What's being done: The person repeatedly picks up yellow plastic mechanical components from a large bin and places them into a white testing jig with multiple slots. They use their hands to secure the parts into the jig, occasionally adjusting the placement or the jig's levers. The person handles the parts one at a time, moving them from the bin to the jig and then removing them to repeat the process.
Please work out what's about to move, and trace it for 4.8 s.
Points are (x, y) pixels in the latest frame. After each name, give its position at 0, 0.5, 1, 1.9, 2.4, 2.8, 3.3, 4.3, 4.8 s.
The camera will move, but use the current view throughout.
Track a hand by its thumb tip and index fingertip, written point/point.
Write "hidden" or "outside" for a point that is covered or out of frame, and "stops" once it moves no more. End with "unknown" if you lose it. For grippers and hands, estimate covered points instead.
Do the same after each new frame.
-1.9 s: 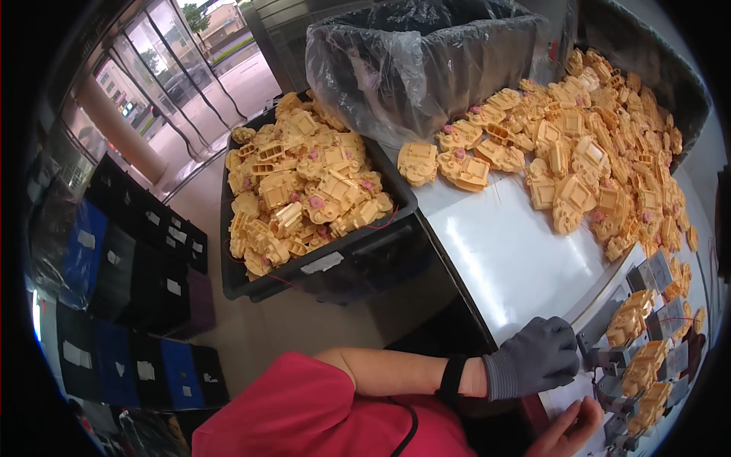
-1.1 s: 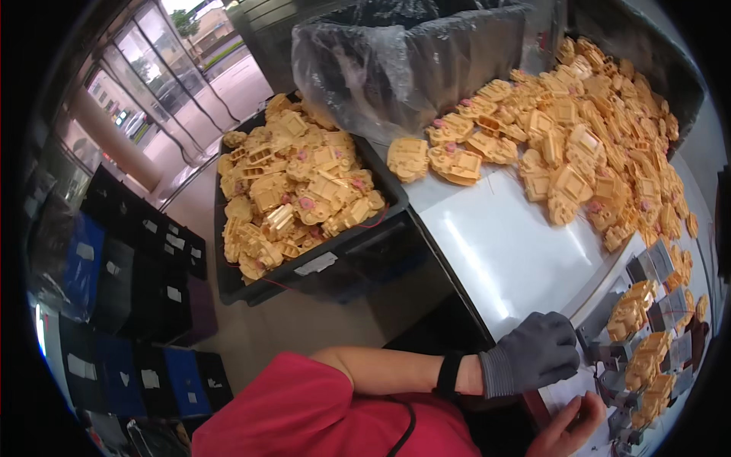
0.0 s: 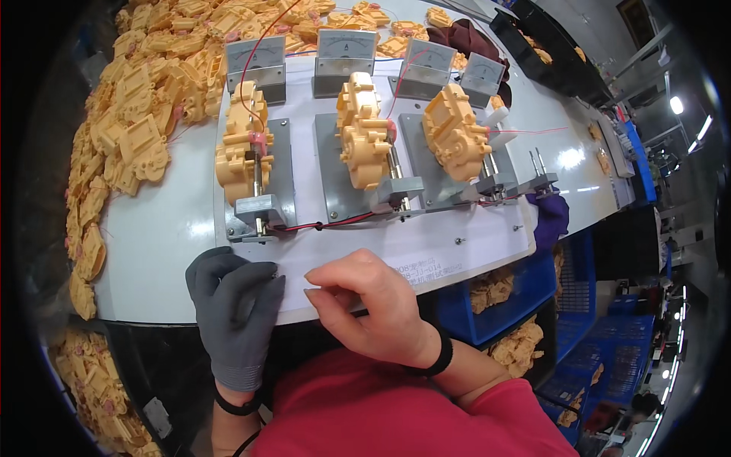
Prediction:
left hand: (275, 285)/(265, 272) (274, 287)/(263, 276) (252, 288)/(240, 272) (230, 272)/(220, 249) (247, 277)/(237, 254) (274, 281)/(268, 266) (252, 266)/(234, 230) unknown
right hand: (310, 291)/(311, 273) (307, 289)/(310, 271) (296, 289)/(298, 262) (263, 286)/(258, 220) (254, 281)/(249, 219) (276, 286)/(270, 217) (278, 284)/(270, 224) (277, 299)/(263, 250) (382, 272)/(384, 244)

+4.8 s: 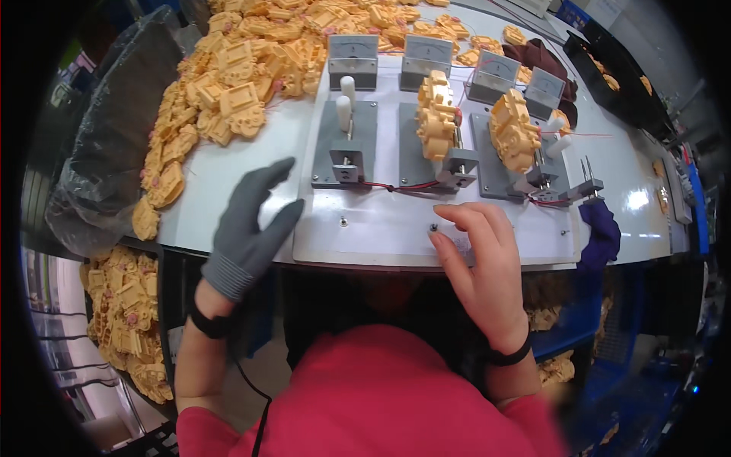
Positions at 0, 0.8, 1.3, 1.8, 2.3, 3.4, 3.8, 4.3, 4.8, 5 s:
left hand: (297, 208)/(289, 163) (305, 215)/(294, 178) (267, 205)/(254, 185) (276, 220)/(266, 192) (303, 217)/(291, 184) (323, 211)/(311, 174) (324, 214)/(314, 174) (323, 213)/(313, 171) (316, 144)/(325, 75) (403, 119)/(465, 96)
right hand: (437, 240)/(443, 214) (434, 237)/(440, 229) (425, 236)/(433, 228) (436, 239)/(439, 234) (433, 239)/(436, 229) (447, 239)/(448, 226) (452, 238)/(453, 225) (452, 240)/(453, 229) (439, 217)/(470, 171) (437, 217)/(458, 179)

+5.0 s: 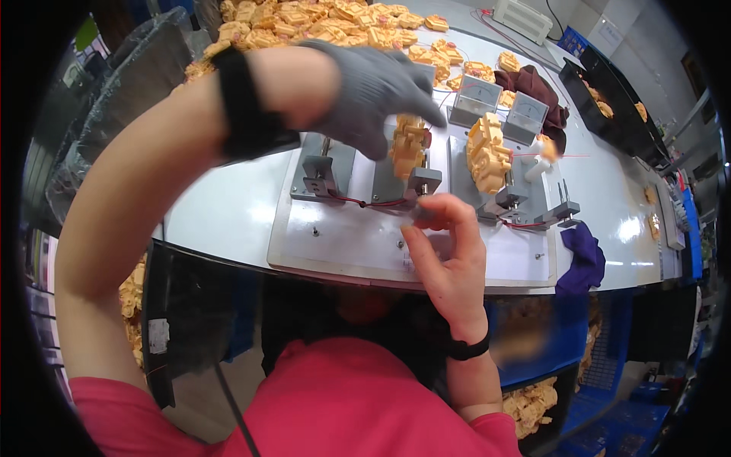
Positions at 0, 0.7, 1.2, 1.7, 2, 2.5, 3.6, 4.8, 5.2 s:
yellow plastic gearbox: (409, 145) (83, 102) hidden hidden hidden hidden hidden hidden hidden
left hand: (374, 141)/(436, 121) (86, 109)/(75, 101) (159, 154)/(156, 122) (273, 239)/(271, 196) unknown
right hand: (401, 236)/(422, 200) (404, 249)/(419, 219) (490, 259)/(500, 243) (477, 257)/(482, 252) (474, 260)/(480, 252) stops

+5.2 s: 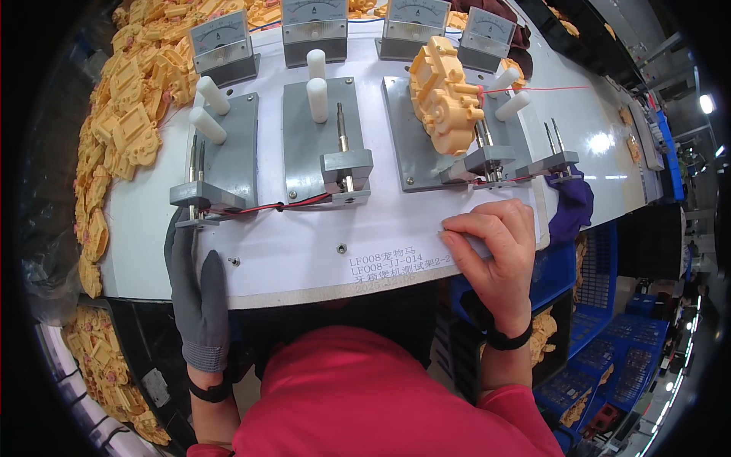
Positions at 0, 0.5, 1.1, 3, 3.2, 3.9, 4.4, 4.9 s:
yellow plastic gearbox: (445, 96) (445, 96) (445, 96) (445, 96) (445, 96) (445, 96) (437, 128) hidden
right hand: (446, 233)/(456, 225) (447, 233)/(456, 225) (448, 234)/(456, 224) (447, 218)/(476, 187) (447, 220)/(482, 175) (446, 214)/(477, 173) (444, 218)/(469, 182) (490, 310)/(549, 249)

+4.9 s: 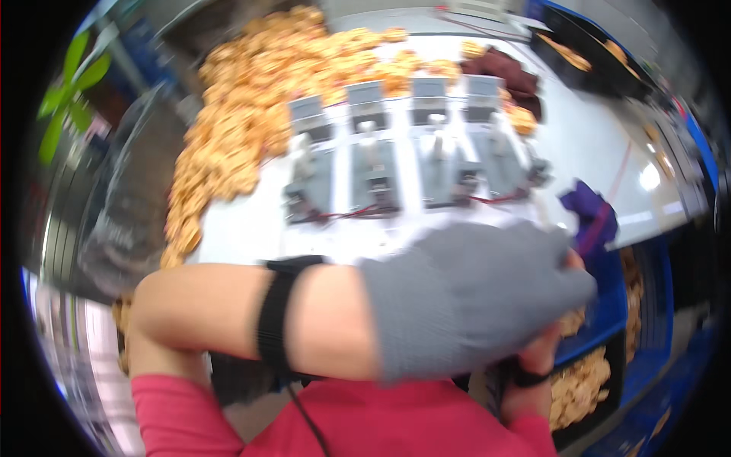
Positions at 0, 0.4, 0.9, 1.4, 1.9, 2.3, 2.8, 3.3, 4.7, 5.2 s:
yellow plastic gearbox: (235, 176) (235, 176) (264, 167) (276, 193) (265, 219) (260, 216) (261, 185) (286, 135) (296, 168) (296, 168)
yellow plastic gearbox: hidden hidden hidden hidden hidden hidden hidden hidden (279, 191) (267, 209)
left hand: (523, 336)/(565, 291) (229, 186)/(220, 166) (265, 179)/(249, 167) (265, 204)/(262, 177) (258, 235)/(253, 216) (254, 232)/(245, 211) (260, 196)/(258, 186) (267, 147)/(278, 124) (253, 217)/(237, 187) (276, 226)/(261, 185)
right hand: (494, 298)/(540, 242) (571, 323)/(573, 326) (583, 270)/(583, 255) (338, 246)/(338, 196) (327, 228)/(327, 192) (316, 248)/(311, 200) (305, 259)/(301, 224) (301, 259)/(297, 224) (310, 258)/(312, 246) (312, 258)/(314, 247)

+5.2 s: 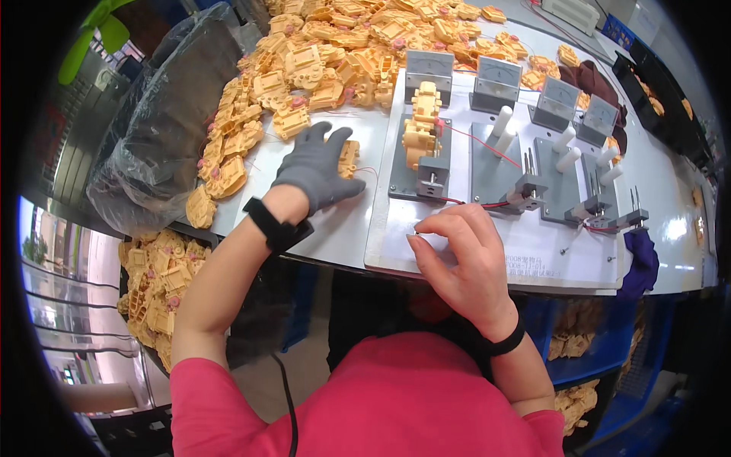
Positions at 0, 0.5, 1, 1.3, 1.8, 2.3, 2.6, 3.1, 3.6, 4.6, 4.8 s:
yellow plastic gearbox: (343, 159) (290, 138) (411, 76) (452, 81) (457, 77) (505, 102) (523, 134) (510, 152) (507, 140) stops
yellow plastic gearbox: hidden hidden hidden hidden hidden hidden hidden hidden (287, 122) (320, 130) (312, 111)
left hand: (351, 181)/(340, 130) (252, 121)/(295, 118) (370, 31)/(405, 58) (429, 35)/(443, 77) (438, 40)/(452, 91) (510, 97)/(487, 70) (540, 147)/(520, 103) (527, 149)/(521, 126) (233, 96)/(223, 79) (307, 152)/(306, 131) (296, 118)/(297, 111)
right hand: (417, 240)/(429, 231) (518, 254)/(542, 239) (509, 223)/(528, 193) (511, 225)/(529, 193) (511, 229)/(525, 206) (506, 236)/(520, 216) (504, 235)/(521, 214) (521, 225)/(534, 208) (531, 228)/(549, 204) (510, 236)/(524, 216) (510, 236)/(525, 215)

